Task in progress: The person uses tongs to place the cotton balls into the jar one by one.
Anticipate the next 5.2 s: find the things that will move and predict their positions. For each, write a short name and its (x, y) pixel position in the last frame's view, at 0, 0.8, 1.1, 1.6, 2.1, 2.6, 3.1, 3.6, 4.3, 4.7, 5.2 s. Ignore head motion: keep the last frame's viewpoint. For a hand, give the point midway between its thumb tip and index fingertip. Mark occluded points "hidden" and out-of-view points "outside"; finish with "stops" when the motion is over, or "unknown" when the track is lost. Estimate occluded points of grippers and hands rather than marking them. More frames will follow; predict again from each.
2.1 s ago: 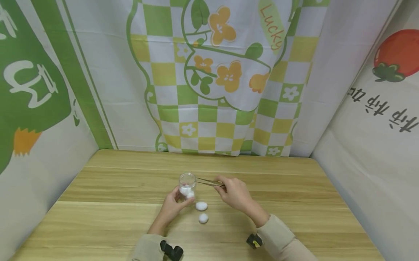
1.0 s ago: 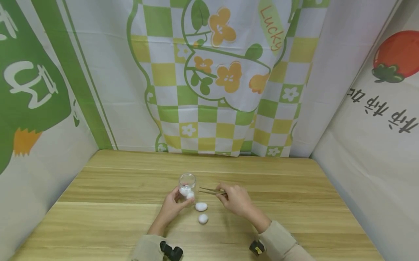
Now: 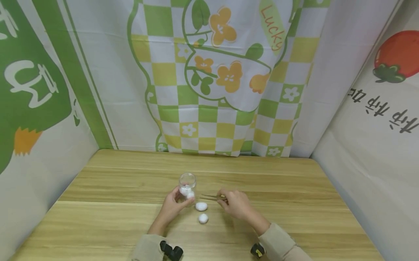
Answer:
metal tongs: (215, 198) (215, 202) (215, 203) (215, 203) (215, 204) (216, 206) (216, 205) (216, 202) (218, 195) (218, 191) (217, 187)
white cotton ball: (202, 207) (202, 207) (202, 207) (202, 207) (202, 207) (202, 207) (201, 207) (202, 203) (203, 196) (204, 191) (203, 186)
right hand: (212, 197) (212, 202) (212, 202) (211, 203) (211, 203) (211, 205) (211, 205) (212, 201) (214, 195) (215, 191) (215, 187)

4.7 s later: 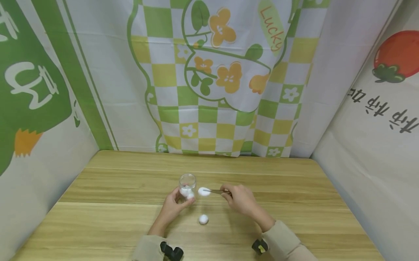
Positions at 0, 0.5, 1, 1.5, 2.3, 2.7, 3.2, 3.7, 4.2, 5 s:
metal tongs: (219, 191) (217, 187) (216, 183) (212, 181) (206, 179) (205, 180) (206, 180) (210, 182) (214, 187) (215, 196)
white cotton ball: (204, 191) (203, 187) (201, 181) (196, 179) (190, 179) (189, 179) hidden hidden hidden hidden
right hand: (216, 192) (215, 188) (213, 184) (208, 181) (203, 180) (202, 180) (203, 181) (205, 182) (210, 187) (212, 196)

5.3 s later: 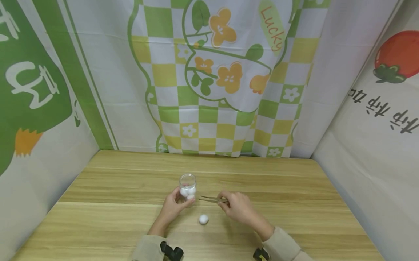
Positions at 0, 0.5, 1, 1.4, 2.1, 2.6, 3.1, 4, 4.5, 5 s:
metal tongs: (215, 200) (217, 203) (217, 206) (218, 209) (219, 214) (219, 215) (218, 216) (218, 215) (219, 209) (219, 204)
white cotton ball: (204, 219) (204, 219) (204, 219) (204, 219) (204, 219) (204, 219) (204, 219) (203, 218) (204, 213) (203, 205)
right hand: (212, 200) (213, 202) (213, 205) (214, 208) (214, 213) (214, 215) (215, 216) (215, 214) (215, 209) (215, 203)

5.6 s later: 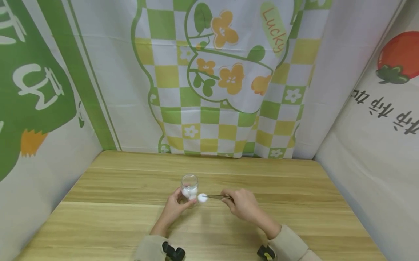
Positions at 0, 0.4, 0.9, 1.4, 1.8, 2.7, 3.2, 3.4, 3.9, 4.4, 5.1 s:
metal tongs: (219, 196) (216, 189) (214, 182) (211, 179) (210, 179) (210, 180) (217, 180) (220, 181) (225, 187) (227, 190) (230, 192)
white cotton ball: (202, 198) (200, 190) (198, 181) (194, 179) (194, 178) (192, 186) stops
right hand: (216, 197) (213, 190) (211, 183) (208, 180) (206, 180) (207, 180) (212, 182) (215, 183) (220, 188) (222, 192) (225, 194)

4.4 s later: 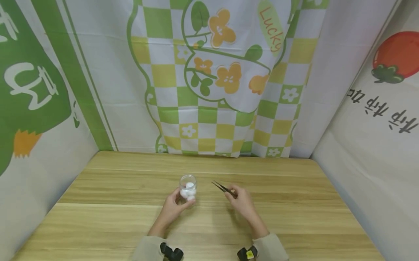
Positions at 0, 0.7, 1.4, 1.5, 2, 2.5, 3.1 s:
metal tongs: (225, 190) (228, 192) (235, 198) (235, 199) (233, 201) (233, 203) hidden
right hand: (220, 191) (223, 194) (225, 195) (225, 196) (226, 199) (226, 200) unknown

